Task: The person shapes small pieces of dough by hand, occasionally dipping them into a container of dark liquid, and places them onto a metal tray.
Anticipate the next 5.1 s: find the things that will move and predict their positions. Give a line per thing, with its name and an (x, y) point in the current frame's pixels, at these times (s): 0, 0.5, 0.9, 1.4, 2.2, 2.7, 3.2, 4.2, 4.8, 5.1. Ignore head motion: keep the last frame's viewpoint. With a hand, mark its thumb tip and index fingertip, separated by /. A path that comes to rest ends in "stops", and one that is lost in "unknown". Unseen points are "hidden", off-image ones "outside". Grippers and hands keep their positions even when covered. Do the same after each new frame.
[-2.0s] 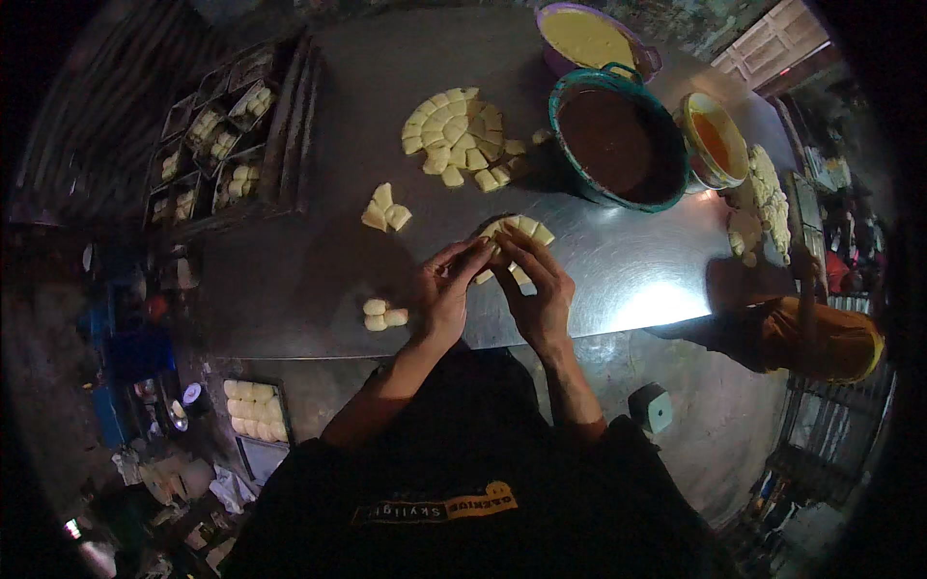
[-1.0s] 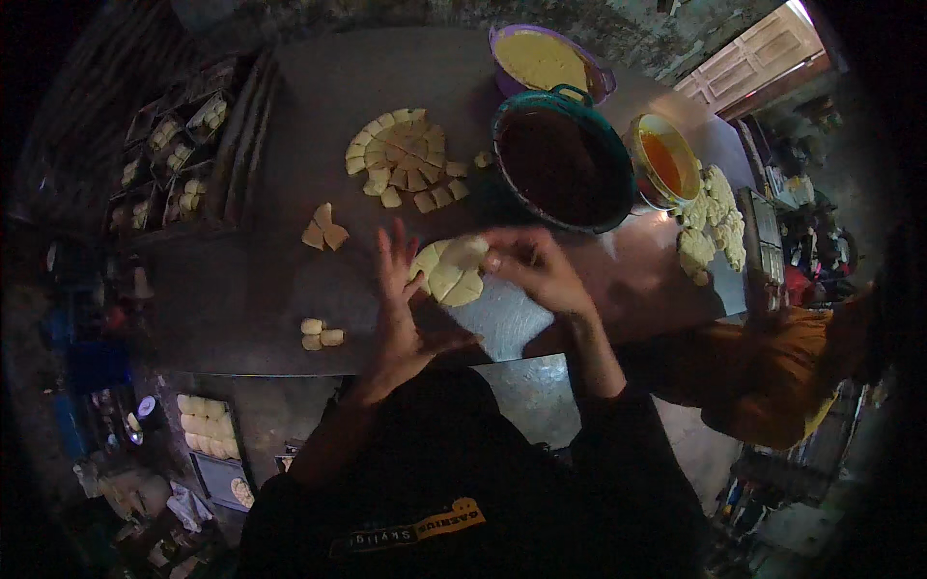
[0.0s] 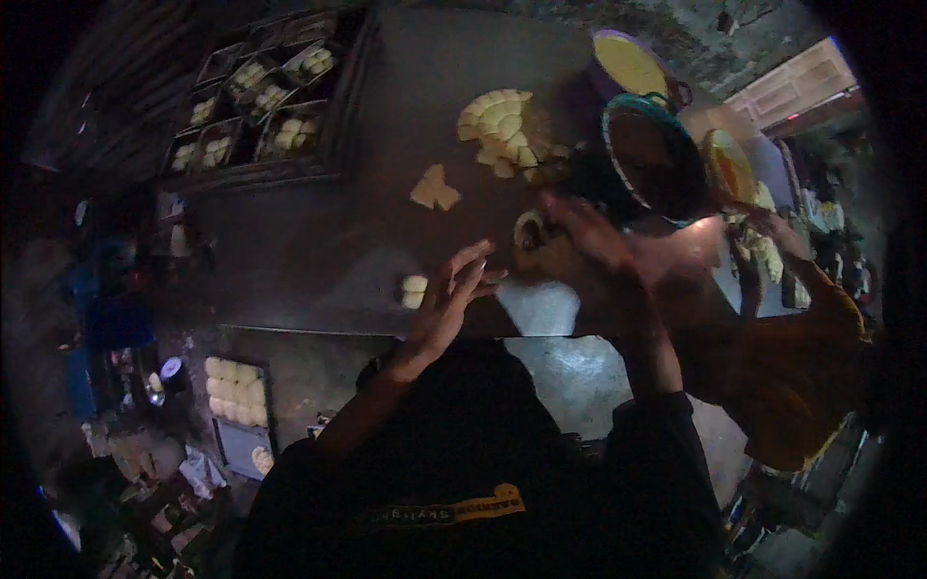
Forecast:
small dough piece: (533, 229) (447, 270) (474, 298) (498, 289) (457, 287) (437, 286) (433, 280) (321, 26) stops
bunch of small dough rolls: (416, 292) (416, 292) (416, 292) (416, 292) (416, 292) (416, 292) (422, 286) (309, 32) stops
left hand: (476, 266)/(486, 245) (444, 275)/(443, 258) (461, 283)/(470, 272) (494, 279)/(501, 278) (476, 318)/(483, 304) (376, 276)/(370, 254) (311, 302)/(324, 285) (237, 353)/(247, 337) (380, 243)/(384, 226) (427, 220)/(429, 177)
right hand: (545, 207)/(540, 213) (463, 278)/(453, 245) (493, 312)/(491, 292) (519, 294)/(513, 267) (498, 347)/(483, 328) (443, 286)/(439, 274) (432, 309)/(415, 289) (314, 22)/(310, 6) (455, 204)/(453, 189) (455, 218)/(456, 213)

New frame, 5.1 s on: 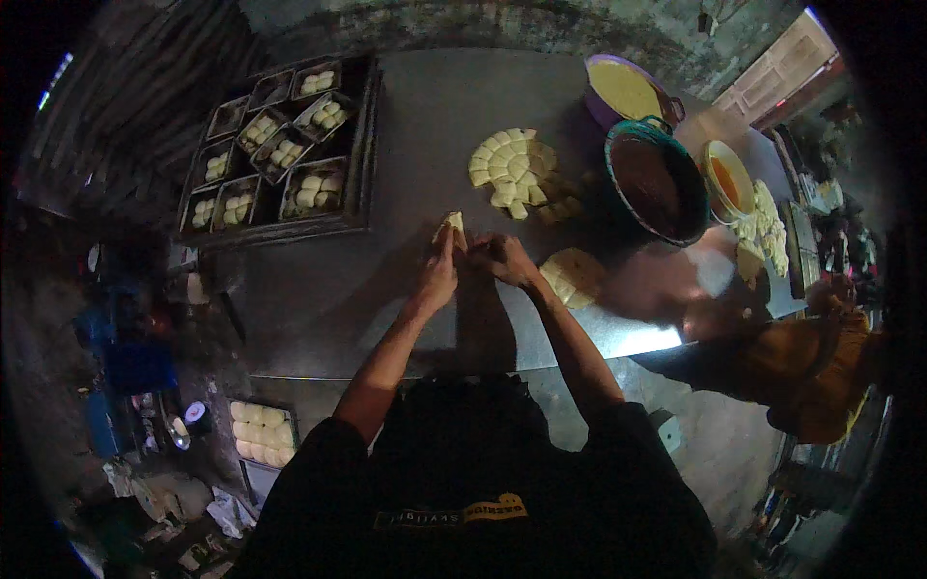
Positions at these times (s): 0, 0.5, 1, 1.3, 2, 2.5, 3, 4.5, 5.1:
small dough piece: (479, 249) (563, 284) (572, 311) (579, 332) (621, 110) (594, 110) (473, 287) (527, 330) (474, 332)
left hand: (452, 264)/(451, 223) (551, 282)/(555, 271) (620, 345)/(611, 306) (610, 348)/(599, 274) (445, 387)/(390, 356) (480, 313)/(477, 287) (458, 314)/(460, 297) (539, 334)/(535, 318) (466, 321)/(464, 303)
right hand: (480, 261)/(480, 256) (567, 297)/(572, 275) (582, 332)/(573, 317) (592, 318)/(575, 319) (603, 93)/(606, 92) (590, 98)/(581, 91) (485, 299)/(475, 276) (545, 336)/(537, 324) (492, 356)/(477, 340)

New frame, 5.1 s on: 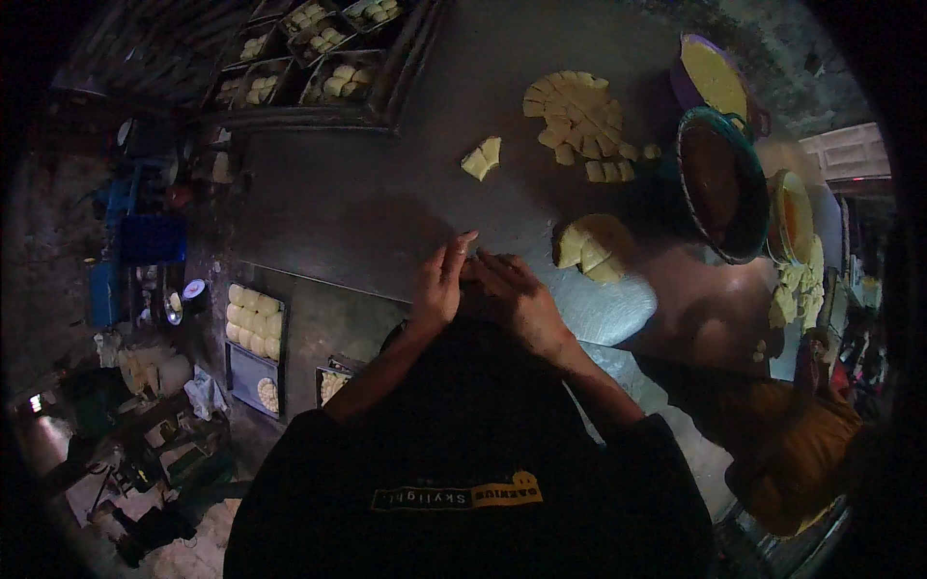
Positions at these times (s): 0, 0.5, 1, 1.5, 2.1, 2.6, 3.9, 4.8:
small dough piece: (490, 149) (486, 150) (519, 233) (608, 243) (592, 351) hidden (483, 255) (544, 271)
left hand: (468, 254)/(473, 234) (425, 217)/(427, 192) (485, 191)/(485, 166) (606, 258)/(612, 231) (628, 378)/(654, 318) (594, 304)/(548, 193) (477, 251)/(492, 242) (535, 259)/(552, 254)
right hand: (485, 301)/(473, 278) (492, 184)/(480, 155) (524, 228)/(523, 216) (601, 267)/(618, 252) (610, 335)/(596, 326) (683, 206)/(684, 186) (505, 272)/(496, 240) (560, 288)/(555, 261)

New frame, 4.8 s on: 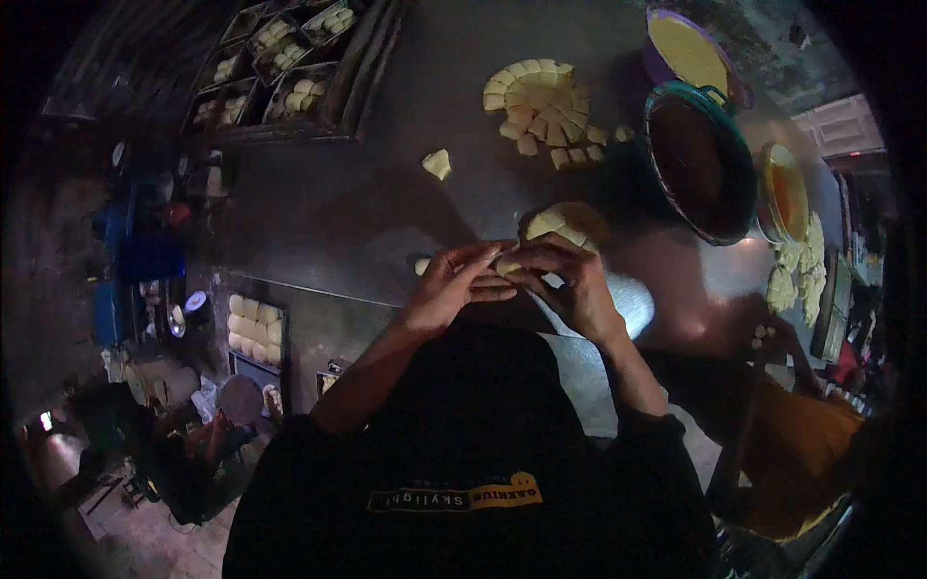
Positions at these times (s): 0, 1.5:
small dough piece: (507, 265) (441, 253)
left hand: (492, 253)/(511, 247) (309, 273)/(319, 255)
right hand: (520, 281)/(511, 254) (451, 227)/(445, 209)

